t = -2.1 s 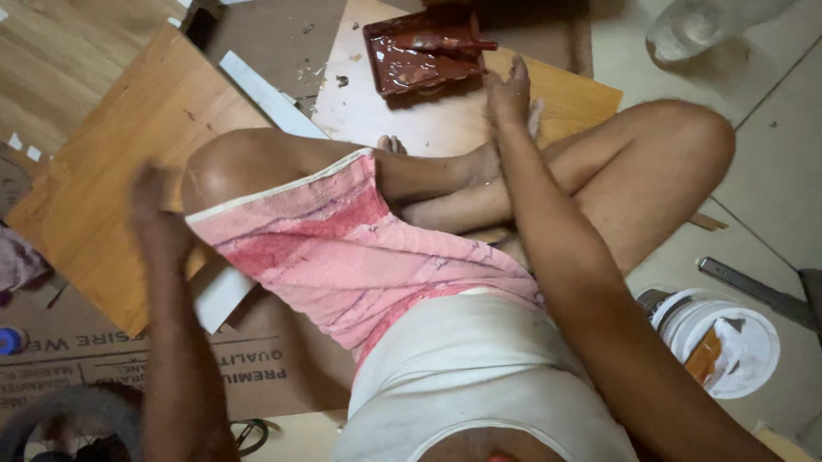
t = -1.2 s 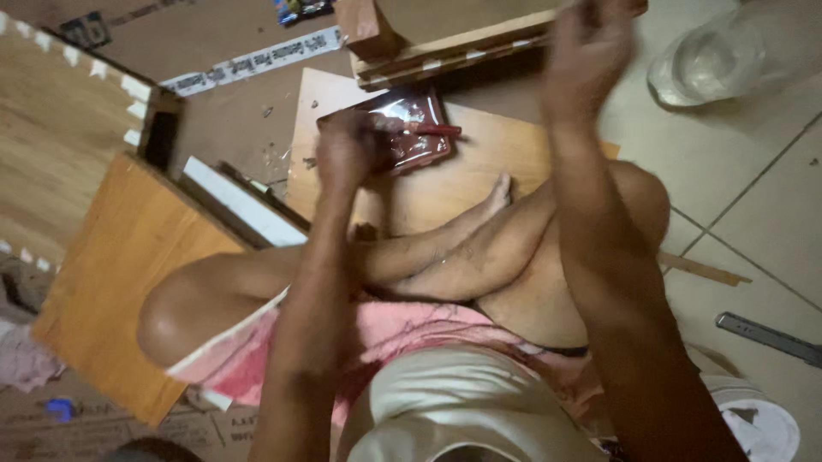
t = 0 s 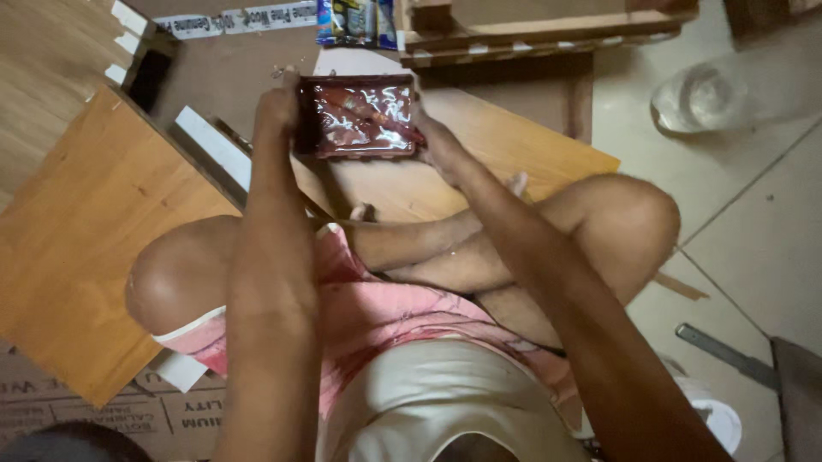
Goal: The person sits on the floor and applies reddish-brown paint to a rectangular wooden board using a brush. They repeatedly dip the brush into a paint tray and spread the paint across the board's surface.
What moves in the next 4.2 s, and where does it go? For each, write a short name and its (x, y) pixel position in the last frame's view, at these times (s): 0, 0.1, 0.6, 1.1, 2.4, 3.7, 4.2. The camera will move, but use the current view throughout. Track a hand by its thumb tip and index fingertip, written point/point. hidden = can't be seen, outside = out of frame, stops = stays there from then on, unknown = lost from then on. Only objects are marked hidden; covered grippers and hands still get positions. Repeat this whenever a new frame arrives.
dark red paint tray: (357, 117) (355, 116) (322, 101) stops
red-handled paintbrush: (383, 121) (383, 121) (383, 121) (383, 121) hidden (293, 82) (300, 96)
wooden board with frame and short legs: (546, 21) (546, 21) (546, 21) (546, 21) (511, 43) (521, 27) (513, 56)
blue ATM snack packet: (357, 22) (357, 22) outside outside outside stops
left hand: (292, 68)/(301, 99) (290, 60)/(288, 92) (347, 4)/outside (357, 20)/(345, 4) outside/(411, 9) (309, 100)/(301, 81) (309, 92)/(302, 109)
right hand: (420, 105)/(397, 114) (415, 114)/(394, 122) (432, 107)/(423, 116) (424, 114)/(426, 103) (675, 45)/(647, 38) (696, 64)/(674, 54) (692, 80)/(675, 61)

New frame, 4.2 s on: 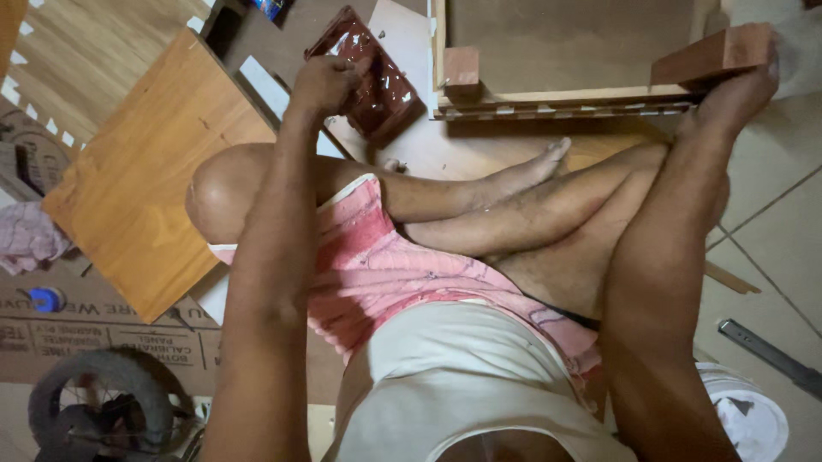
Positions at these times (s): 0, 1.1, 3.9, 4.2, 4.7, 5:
red-handled paintbrush: (356, 69) (328, 50) outside outside outside outside
wooden board with frame and short legs: (572, 41) (579, 39) outside outside outside outside
left hand: (365, 71)/(359, 88) (298, 44)/(307, 54) outside outside outside outside
right hand: (776, 43)/(756, 26) (767, 46)/(750, 37) (770, 48)/(751, 37) (759, 51)/(742, 45) stops

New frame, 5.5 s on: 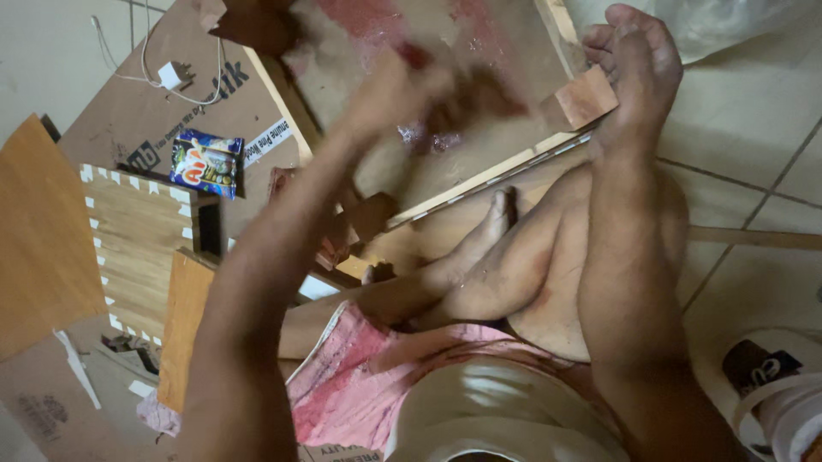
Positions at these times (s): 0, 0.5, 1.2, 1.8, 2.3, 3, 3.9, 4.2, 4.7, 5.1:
red-handled paintbrush: (443, 80) (411, 99) (318, 17) (296, 79) (299, 60) (266, 54) (249, 230) (268, 203) (261, 202) (265, 208)
wooden board with frame and short legs: (424, 80) (421, 80) (417, 83) (422, 90) (428, 86) (424, 85) (447, 101) (460, 96) (452, 101) (459, 99)
left hand: (424, 62)/(423, 59) (406, 106)/(408, 107) (307, 35)/(310, 25) (307, 90)/(300, 81) (293, 63)/(292, 45) (280, 57)/(286, 46) (239, 219)/(238, 218) (262, 202)/(258, 202) (257, 201)/(262, 201) (253, 205)/(258, 206)
right hand: (627, 33)/(616, 19) (625, 34)/(615, 19) (609, 37)/(598, 23) (613, 35)/(601, 25) (612, 33)/(607, 22) (605, 39)/(598, 29) (628, 26)/(590, 15) (635, 36)/(602, 15) (634, 33)/(596, 23) (638, 26)/(604, 20)

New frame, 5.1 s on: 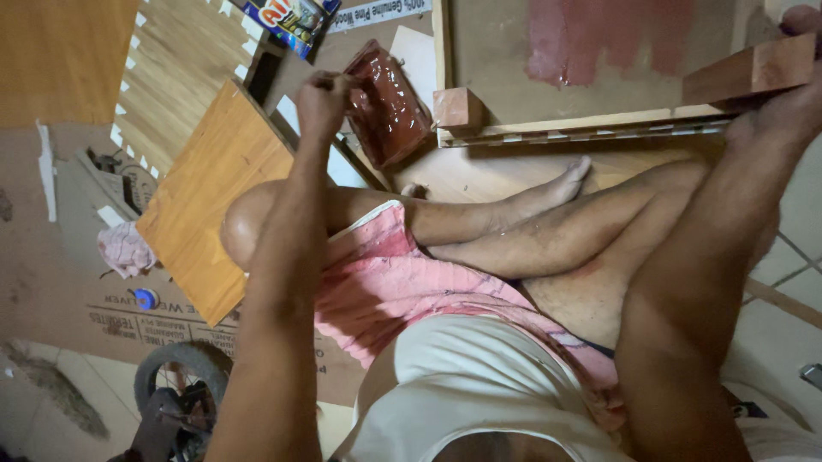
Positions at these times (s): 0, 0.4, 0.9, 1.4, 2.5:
red-handled paintbrush: (347, 85) (328, 94) (420, 11) hidden outside
left hand: (339, 75)/(340, 80) (310, 76)/(321, 89) outside/(406, 4) outside outside
right hand: outside/(795, 24) outside outside (818, 43)/(813, 46) outside/(817, 53)

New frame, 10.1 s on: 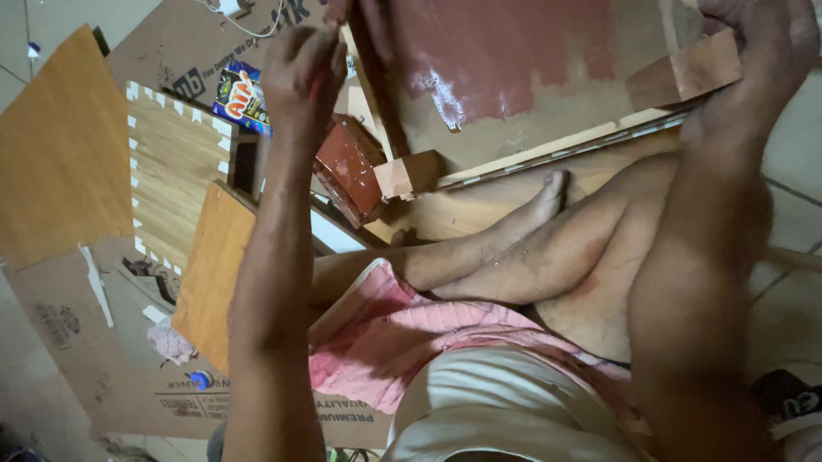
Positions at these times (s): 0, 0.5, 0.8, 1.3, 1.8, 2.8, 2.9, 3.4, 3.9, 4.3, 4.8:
red-handled paintbrush: (331, 23) (305, 14) (309, 31) (253, 19) (268, 7) outside outside outside outside (277, 143) (320, 172)
wooden board with frame and short legs: (514, 67) (514, 64) (505, 59) (508, 55) (505, 55) (504, 50) (497, 49) (502, 45) (507, 36) (537, 47) (537, 48)
left hand: (332, 39)/(325, 25) (315, 39)/(303, 23) (306, 47)/(293, 31) outside outside outside outside outside outside (264, 131)/(270, 137) (311, 160)/(308, 159)
right hand: (755, 4)/outside (763, 7)/outside outside outside (763, 0)/outside outside outside outside outside outside outside

